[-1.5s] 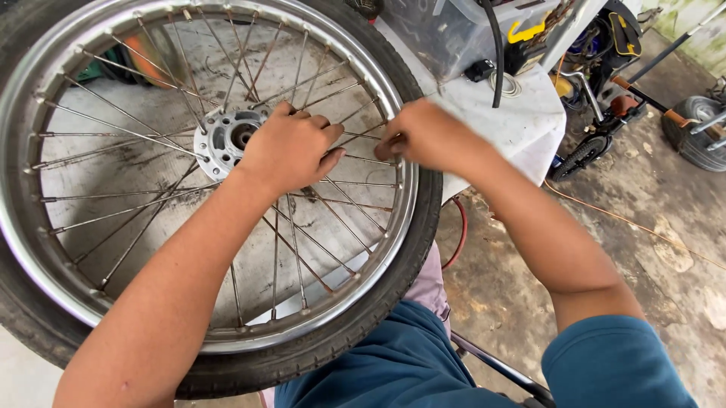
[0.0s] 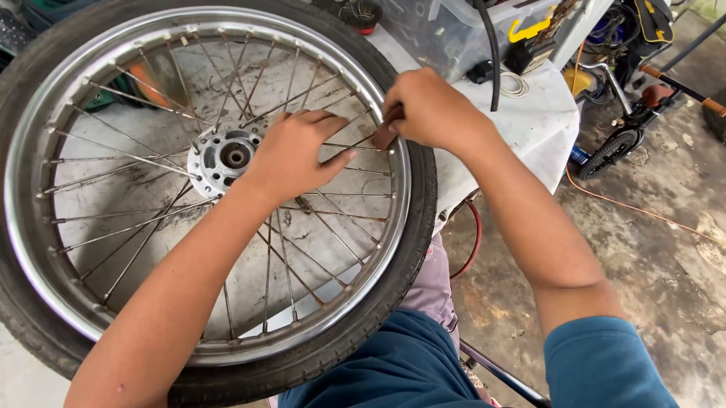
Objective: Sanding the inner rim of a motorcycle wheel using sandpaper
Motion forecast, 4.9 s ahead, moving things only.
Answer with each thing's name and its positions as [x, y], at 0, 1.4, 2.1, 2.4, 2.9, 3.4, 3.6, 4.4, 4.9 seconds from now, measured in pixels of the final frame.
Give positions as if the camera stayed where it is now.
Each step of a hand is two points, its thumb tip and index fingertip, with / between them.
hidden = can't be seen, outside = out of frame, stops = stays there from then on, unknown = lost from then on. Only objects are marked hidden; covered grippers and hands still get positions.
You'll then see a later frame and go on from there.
spoked motorcycle wheel with black tire: [234, 156] [216, 158] [215, 155] [218, 157] [219, 156] [218, 163] [216, 160] stops
folded brown sandpaper: [387, 130] [379, 127] [377, 128] [373, 140] [377, 143] [380, 136] [379, 130] [374, 129] [370, 128]
left hand: [354, 154]/[346, 127] [383, 134]/[393, 116] [374, 138]/[384, 118] [379, 142]/[390, 125] [384, 142]/[387, 132] [394, 132]/[399, 120] [387, 126]/[392, 114] [374, 130]/[374, 125] [371, 130]/[370, 121]
right hand: [400, 123]/[386, 121] [391, 74]/[394, 98] [388, 80]/[392, 96] [389, 86]/[393, 96] [390, 90]/[388, 92] stops

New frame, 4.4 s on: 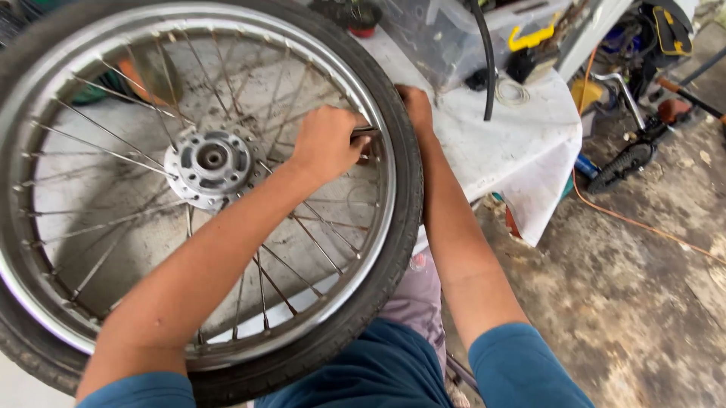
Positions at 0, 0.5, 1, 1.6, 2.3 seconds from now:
folded brown sandpaper: [364, 139] [359, 139] [357, 137] [357, 140] [355, 153]
left hand: [363, 141]/[364, 136] [360, 141]/[360, 132] [357, 135]/[354, 131] [360, 141]/[356, 131] [361, 153]/[355, 148]

